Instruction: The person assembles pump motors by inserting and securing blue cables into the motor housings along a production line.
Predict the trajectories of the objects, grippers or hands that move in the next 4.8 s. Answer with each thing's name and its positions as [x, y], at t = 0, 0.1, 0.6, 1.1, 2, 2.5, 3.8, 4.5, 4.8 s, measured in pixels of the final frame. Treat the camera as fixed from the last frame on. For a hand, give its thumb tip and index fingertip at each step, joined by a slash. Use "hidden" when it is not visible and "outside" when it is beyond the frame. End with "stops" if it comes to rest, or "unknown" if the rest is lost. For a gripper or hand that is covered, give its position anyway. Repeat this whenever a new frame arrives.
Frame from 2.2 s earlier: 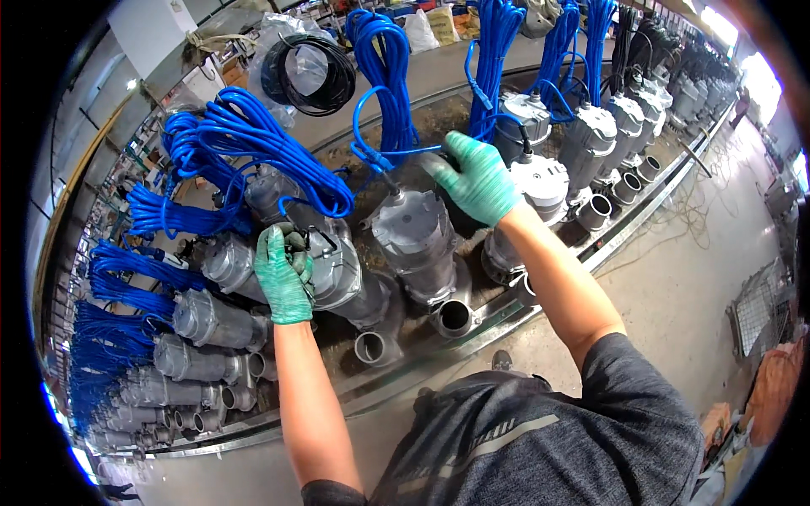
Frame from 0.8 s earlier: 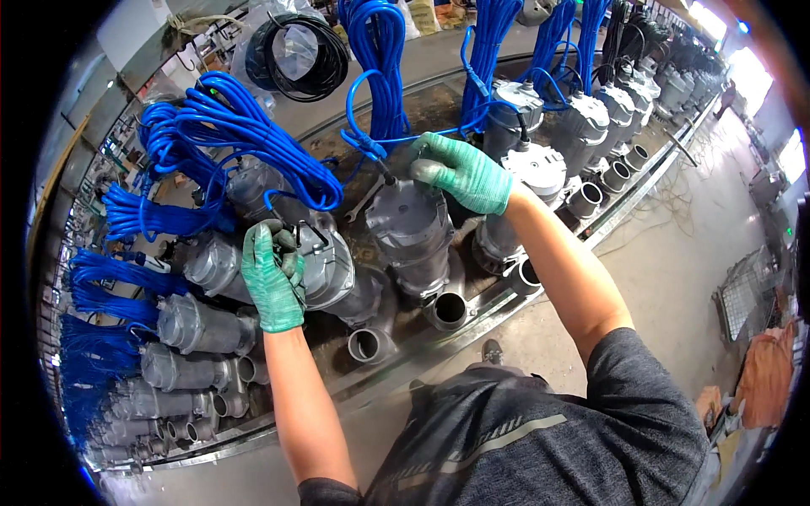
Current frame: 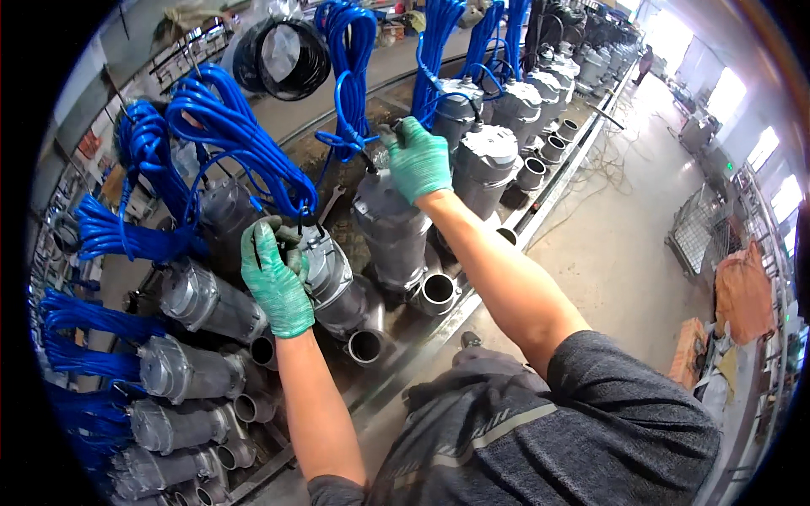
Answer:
black metal pump handle: hidden hidden [421, 258] [468, 232] [530, 122] [499, 116] [494, 118] [509, 114] [511, 105]
black metal pump handle: [390, 139] [384, 135] [390, 157] stops
handful of small dark metal parts: [287, 240] [280, 245] [390, 242] [450, 215] [403, 175] [386, 174] [384, 171] [391, 169] [388, 163]
left hand: [262, 226]/[278, 223] [253, 232]/[271, 226] [364, 224]/[379, 219] [431, 198]/[443, 200] [387, 148]/[396, 169] [367, 145]/[383, 165] [367, 147]/[382, 164] [374, 144]/[390, 160] [372, 140]/[389, 156]
right hand: [381, 132]/[395, 133] [377, 134]/[392, 134] [427, 272]/[427, 251] [483, 247]/[477, 242] [531, 132]/[518, 126] [501, 122]/[495, 119] [488, 136]/[490, 128] [514, 110]/[510, 88] [511, 103]/[513, 96]

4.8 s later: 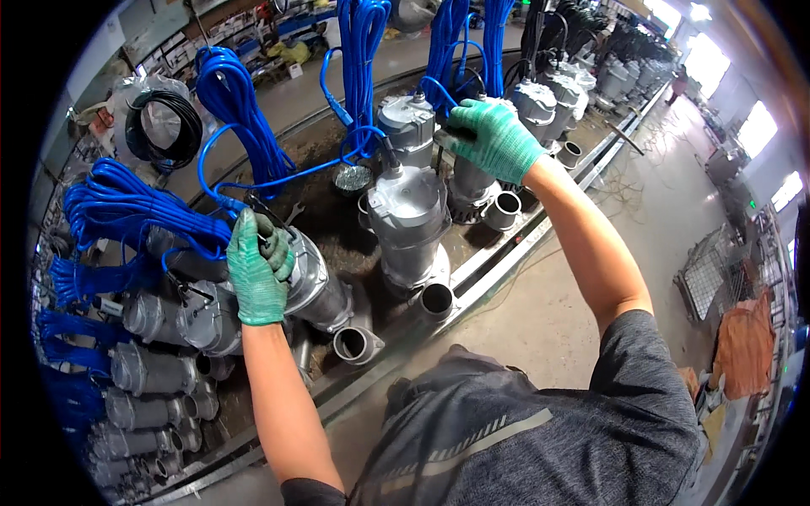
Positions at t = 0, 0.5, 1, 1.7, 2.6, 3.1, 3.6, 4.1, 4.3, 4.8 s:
black metal pump handle: [445, 142] [442, 163] [416, 164] [425, 144] [416, 148] [417, 143] [397, 150] [413, 150] [413, 157] [392, 166]
handful of small dark metal parts: [263, 237] [249, 241] [243, 250] [246, 258] [249, 258] [248, 257] [245, 261] stops
left hand: [245, 212]/[265, 228] [228, 214]/[249, 227] [222, 225]/[235, 240] [222, 230]/[239, 243] [223, 231]/[241, 243] [223, 231]/[241, 242] [219, 235]/[237, 247] stops
right hand: [443, 140]/[452, 128] [452, 158]/[435, 149] [394, 142]/[380, 126] [430, 155]/[408, 139] [421, 156]/[426, 152] [435, 162]/[418, 150] [399, 138]/[394, 126] [409, 157]/[424, 158] [411, 160]/[419, 157] [389, 178]/[379, 158]

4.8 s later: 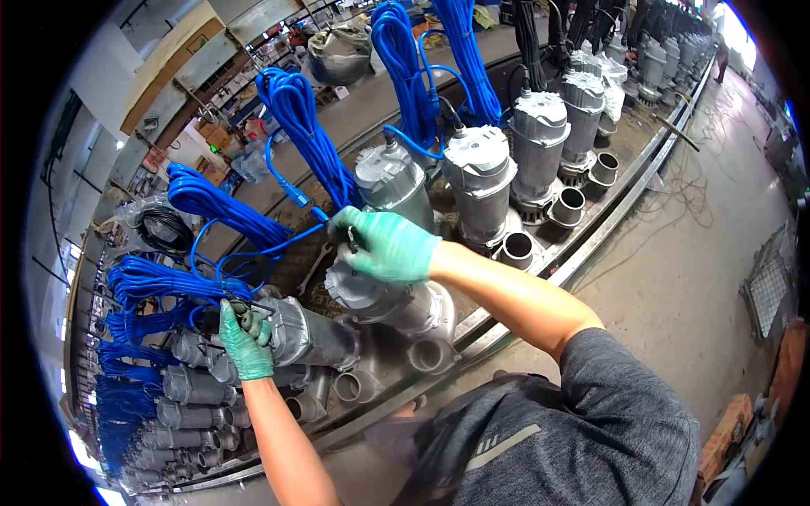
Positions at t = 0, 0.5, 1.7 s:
black metal pump handle: [351, 238] [356, 221] [349, 231]
right hand: [344, 253]/[340, 229] [349, 215]/[354, 199] [357, 226]/[342, 213]

